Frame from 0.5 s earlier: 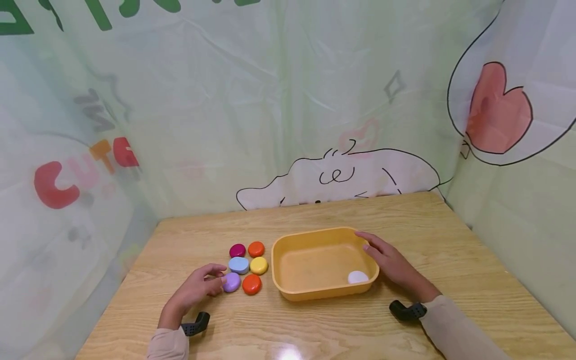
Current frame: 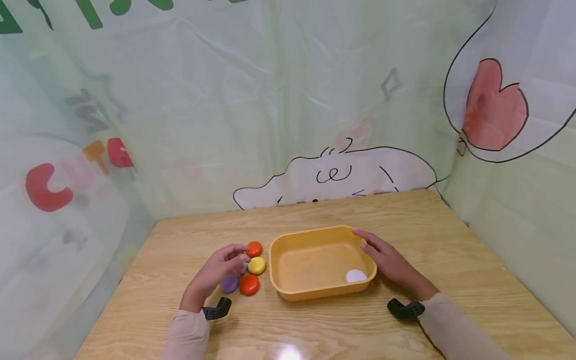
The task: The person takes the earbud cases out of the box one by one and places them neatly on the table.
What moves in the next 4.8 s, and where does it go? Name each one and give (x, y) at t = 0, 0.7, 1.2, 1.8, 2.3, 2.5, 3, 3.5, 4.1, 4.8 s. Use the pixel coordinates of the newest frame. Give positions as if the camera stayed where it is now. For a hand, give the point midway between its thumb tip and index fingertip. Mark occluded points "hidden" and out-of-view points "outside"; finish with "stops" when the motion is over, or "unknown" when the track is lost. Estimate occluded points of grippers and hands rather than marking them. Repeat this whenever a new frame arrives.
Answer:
white round earbud case: (356, 277) (356, 277) (356, 277) (356, 277) (356, 277) (356, 277) (356, 278) (355, 276) (351, 269) (330, 257)
left hand: (262, 253) (312, 239) (337, 241) (359, 262) (367, 271) (367, 274) (368, 277) (366, 278) (362, 268) (343, 257)

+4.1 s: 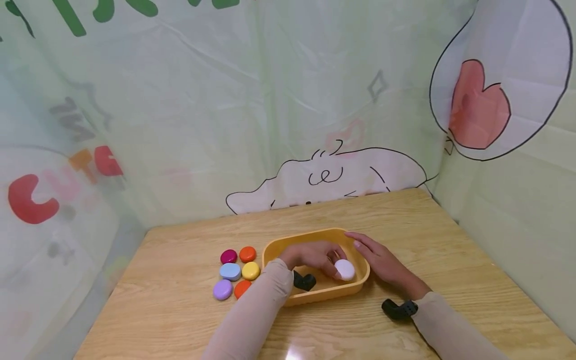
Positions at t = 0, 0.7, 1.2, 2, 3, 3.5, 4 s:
white round earbud case: (345, 270) (323, 259) (314, 252) (282, 252) (237, 292) (231, 303) (229, 307)
left hand: (356, 269) (337, 258) (329, 251) (295, 252) (251, 288) (245, 300) (243, 303)

